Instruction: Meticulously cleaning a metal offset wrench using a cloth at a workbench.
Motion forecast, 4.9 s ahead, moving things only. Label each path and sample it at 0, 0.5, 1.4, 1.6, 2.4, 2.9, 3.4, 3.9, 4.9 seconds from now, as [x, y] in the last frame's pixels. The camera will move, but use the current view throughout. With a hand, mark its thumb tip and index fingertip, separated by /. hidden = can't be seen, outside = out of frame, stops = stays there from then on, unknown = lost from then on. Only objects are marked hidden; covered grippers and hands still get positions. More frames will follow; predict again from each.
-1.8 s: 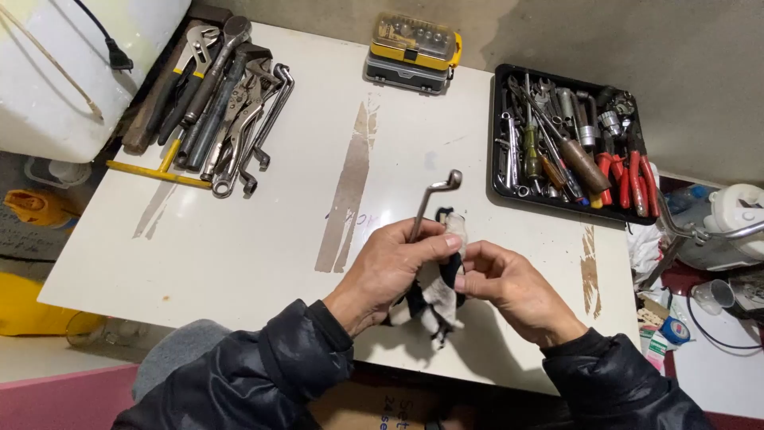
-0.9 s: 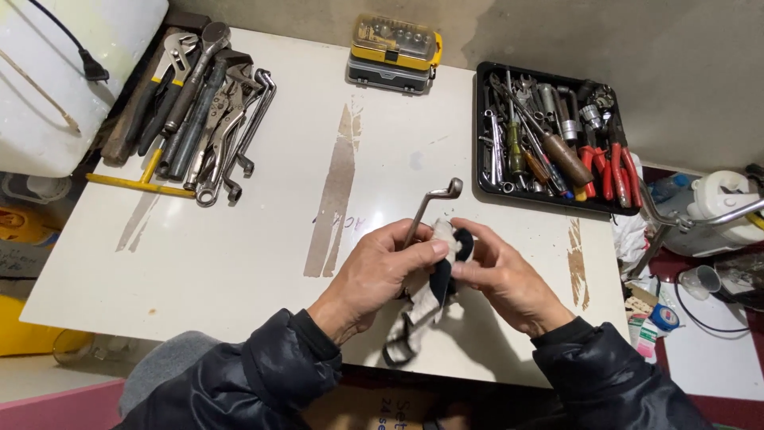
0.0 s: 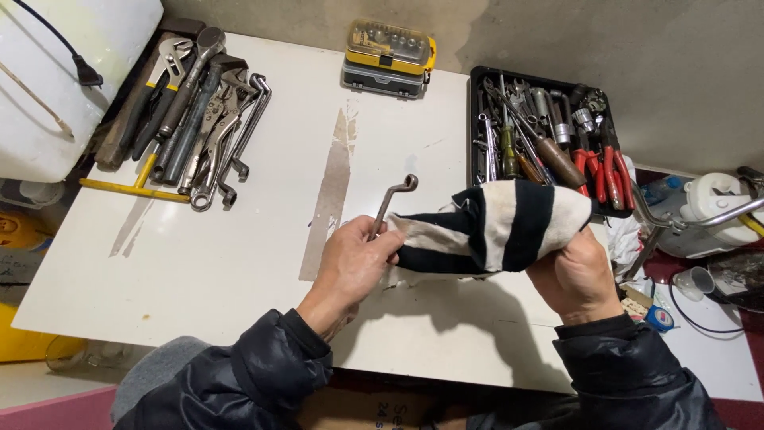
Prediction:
metal offset ring wrench: [371, 242] [388, 249] [375, 217] [362, 221] [405, 261] [440, 258] [445, 263] [444, 272] [450, 266]
black and white striped cloth: [492, 229] [455, 264] [483, 229] [474, 235] [476, 278] [484, 247] [483, 256] [476, 260] [512, 241]
left hand: [405, 239]/[399, 241] [435, 240]/[422, 239] [399, 209]/[403, 230] [377, 206]/[378, 222] [438, 262]/[430, 259] [445, 259]/[456, 282] [443, 263]/[453, 288] [447, 269]/[456, 296] [439, 273]/[463, 302]
right hand: [537, 223]/[519, 188] [470, 249]/[447, 250] [544, 199]/[494, 191] [541, 207]/[481, 199] [462, 246]/[452, 254] [475, 262]/[481, 217] [500, 253]/[486, 244] [495, 276]/[484, 232] [523, 234]/[516, 225]

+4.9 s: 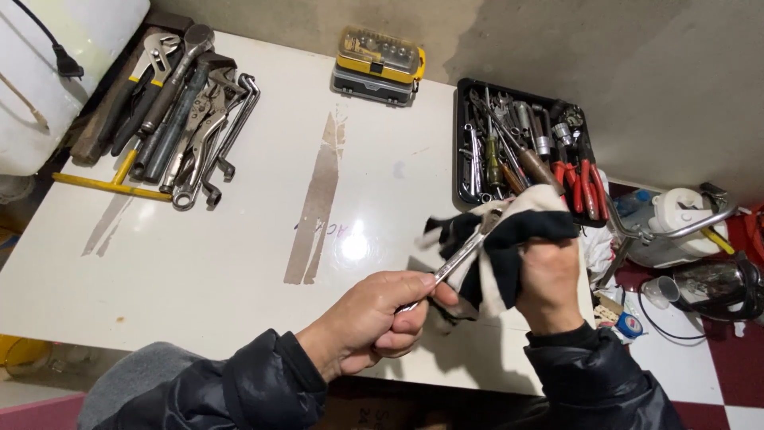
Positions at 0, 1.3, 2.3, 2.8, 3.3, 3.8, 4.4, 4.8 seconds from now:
metal offset ring wrench: [443, 271] [404, 304] [396, 268] [404, 252] [413, 269] [412, 284] stops
black and white striped cloth: [501, 248] [494, 321] [480, 288] [483, 298] [493, 265] [487, 305] [480, 295] [493, 306]
left hand: [432, 278]/[454, 307] [403, 308]/[391, 327] [390, 270]/[380, 297] [401, 254]/[399, 282] [406, 274]/[401, 301] [415, 283]/[388, 310] [407, 277]/[388, 308] [418, 281]/[395, 313]
right hand: [512, 242]/[506, 233] [471, 324]/[472, 320] [478, 275]/[480, 253] [480, 278]/[470, 261] [477, 256]/[471, 248] [499, 298]/[481, 274] [490, 292]/[479, 278] [498, 305]/[479, 285]

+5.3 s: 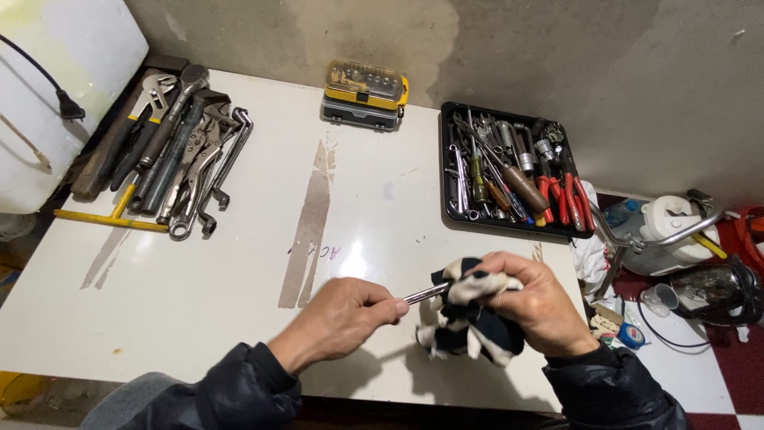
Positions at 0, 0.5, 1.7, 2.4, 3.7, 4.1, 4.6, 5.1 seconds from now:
metal offset ring wrench: [403, 301] [391, 294] [424, 304] [421, 290] [416, 293] [421, 291] [419, 301] [414, 294]
black and white striped cloth: [473, 311] [461, 310] [469, 276] [477, 273] [468, 262] [476, 268] [459, 266] [467, 259]
left hand: [406, 305]/[398, 333] [398, 293]/[385, 323] [423, 298]/[439, 321] [416, 291]/[435, 311] [419, 292]/[439, 309] [420, 293]/[439, 314] [429, 308]/[435, 326] [423, 301]/[402, 331]
right hand: [491, 307]/[475, 285] [466, 303]/[459, 292] [494, 249]/[501, 221] [500, 242]/[505, 226] [452, 252]/[475, 215] [484, 238]/[482, 214] [457, 248]/[451, 241] [459, 257]/[457, 235]

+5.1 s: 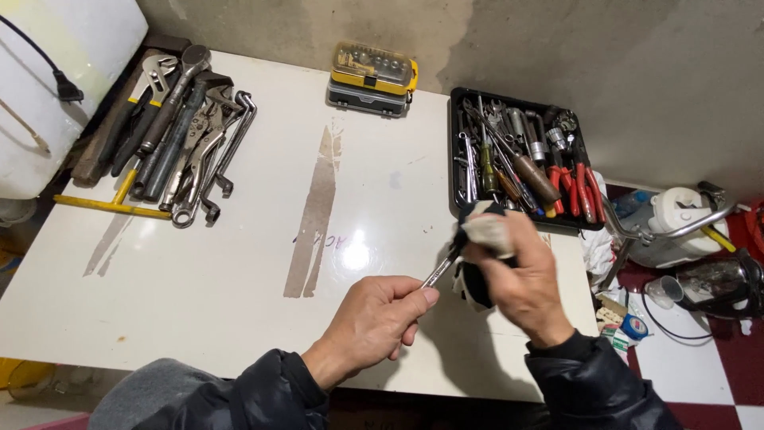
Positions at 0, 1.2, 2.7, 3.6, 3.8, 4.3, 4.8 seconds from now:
metal offset ring wrench: [425, 287] [425, 287] [375, 247] [429, 269] [438, 266] [438, 258] [446, 266]
black and white striped cloth: [480, 251] [484, 263] [417, 305] [451, 276] [469, 264] [436, 292] [460, 279]
left hand: [434, 293]/[412, 324] [430, 295]/[439, 313] [377, 247]/[398, 265] [416, 256]/[419, 314] [414, 253]/[432, 306] [404, 246]/[401, 310] [413, 255]/[411, 323]
right hand: [471, 249]/[470, 226] [505, 232]/[489, 217] [420, 320]/[408, 279] [438, 265]/[431, 240] [461, 248]/[457, 218] [428, 274]/[420, 257] [452, 255]/[441, 240]

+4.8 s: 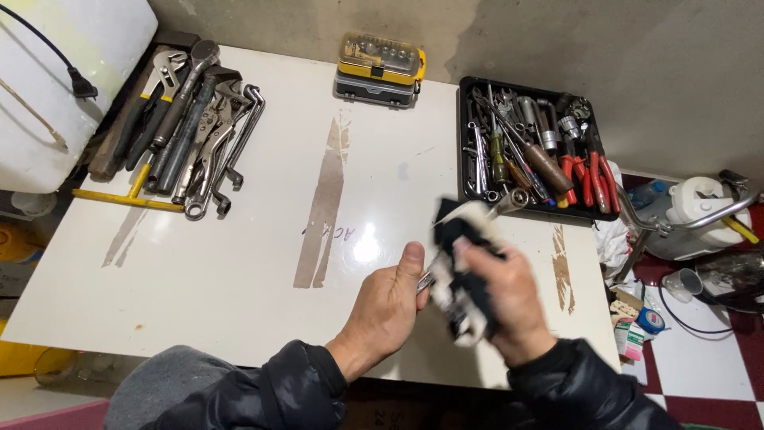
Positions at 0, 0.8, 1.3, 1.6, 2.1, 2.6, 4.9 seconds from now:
metal offset ring wrench: [449, 257] [441, 246] [449, 247] [452, 258] [410, 259] [430, 278] [437, 289]
black and white striped cloth: [463, 270] [445, 280] [442, 284] [492, 248] [485, 244] [474, 248] [440, 412]
left hand: [415, 246]/[414, 314] [418, 245]/[417, 310] [414, 240]/[401, 303] [423, 255]/[410, 317] [420, 267]/[402, 295] [428, 295]/[415, 310] [431, 298]/[452, 307]
right hand: [454, 245]/[445, 231] [437, 257]/[434, 248] [429, 261]/[431, 258] [489, 226]/[482, 209] [507, 213]/[501, 195] [481, 232]/[485, 216] outside

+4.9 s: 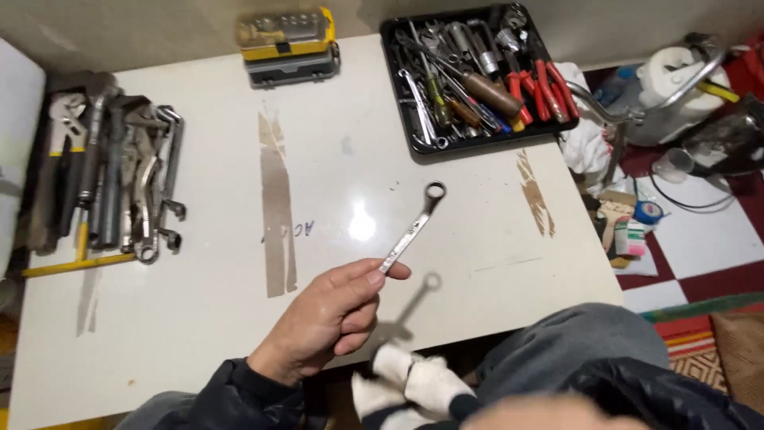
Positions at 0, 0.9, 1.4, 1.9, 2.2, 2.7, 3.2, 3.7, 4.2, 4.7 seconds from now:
metal offset ring wrench: [387, 264] [380, 262] [377, 265] [355, 260] [367, 263] [374, 257] [374, 265] [375, 271] [385, 292] [382, 294]
black and white striped cloth: [412, 388] [411, 194] [434, 202] [439, 229] [442, 243] [438, 225] [450, 196] [439, 228] [462, 231] [447, 252]
left hand: [381, 275]/[408, 276] [378, 271]/[405, 265] [376, 275]/[401, 270] [348, 272]/[365, 267] [361, 271]/[371, 266] [373, 263]/[380, 282] [368, 262]/[398, 276] [368, 269]/[397, 289] [382, 289]/[408, 309] [378, 295]/[394, 303]
right hand: outside [414, 190]/[420, 176] [422, 195]/[407, 169] [430, 220]/[422, 202] [434, 238]/[426, 227] [435, 204]/[428, 172] [446, 189]/[439, 149] [448, 199]/[429, 172] [475, 228]/[446, 213] [460, 251]/[429, 248]

